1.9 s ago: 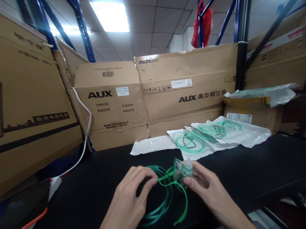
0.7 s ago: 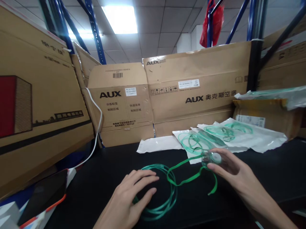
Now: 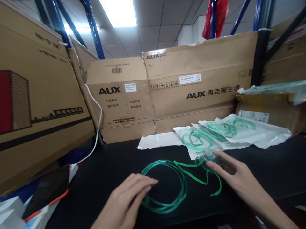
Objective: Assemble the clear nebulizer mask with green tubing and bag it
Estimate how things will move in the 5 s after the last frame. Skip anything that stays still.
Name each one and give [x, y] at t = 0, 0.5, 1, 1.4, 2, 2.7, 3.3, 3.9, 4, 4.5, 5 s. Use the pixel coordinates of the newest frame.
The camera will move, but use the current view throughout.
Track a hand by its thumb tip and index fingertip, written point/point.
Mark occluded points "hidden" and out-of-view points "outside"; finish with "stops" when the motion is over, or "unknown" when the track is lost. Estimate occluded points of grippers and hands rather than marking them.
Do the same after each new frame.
clear nebulizer mask with green strap: [208, 159] [205, 161] [203, 163] [206, 171] [197, 182] [196, 187] [197, 189] [196, 188] [196, 189] [197, 192] [197, 192]
coiled green tubing: [163, 186] [163, 187] [164, 187] [173, 192] [170, 190] [171, 192] stops
left hand: [150, 190]/[161, 187] [146, 202]/[148, 207] [152, 193]/[156, 200] [165, 183]/[170, 180] [167, 185]/[173, 182] [170, 191]/[175, 190] [171, 193]/[176, 193] [171, 193]/[175, 188] [170, 193]/[175, 189] [167, 195]/[177, 196] [171, 196]/[177, 200]
right hand: [207, 160]/[206, 154] [205, 163]/[203, 155] [205, 162]/[201, 157] [199, 171]/[196, 160] [187, 186]/[183, 176] [184, 195]/[184, 188] [183, 197]/[186, 192] [182, 196]/[187, 190] [182, 197]/[186, 190] [184, 203]/[186, 194] [184, 203]/[187, 195]

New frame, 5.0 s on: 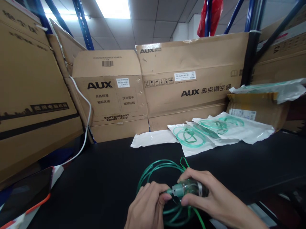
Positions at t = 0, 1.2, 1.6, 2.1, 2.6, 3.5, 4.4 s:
right hand: [177, 200]/[180, 192] [177, 192]/[178, 194] [177, 193]/[178, 190] [177, 197]/[176, 193] [177, 201]/[177, 196] [179, 212]/[180, 191] [178, 211]/[177, 189]

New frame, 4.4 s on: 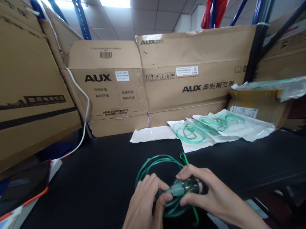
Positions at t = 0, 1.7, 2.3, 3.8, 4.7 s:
clear nebulizer mask with green strap: [189, 186] [190, 184] [188, 184] [170, 150] [185, 154]
left hand: [166, 190]/[167, 199] [163, 190]/[172, 190] [165, 191]/[170, 192] [145, 180]/[146, 171] [143, 164]/[148, 164]
right hand: [177, 205]/[177, 184] [180, 193]/[179, 188] [180, 195]/[179, 190] [177, 157]/[159, 159] [187, 164]/[179, 162]

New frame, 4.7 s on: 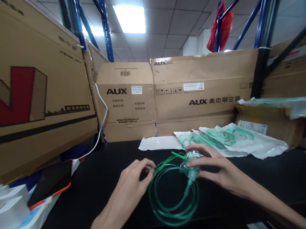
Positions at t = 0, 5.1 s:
white and clear plastic pouch: [161, 144] [160, 166]
left hand: [152, 170]/[157, 171] [173, 183]/[179, 181]

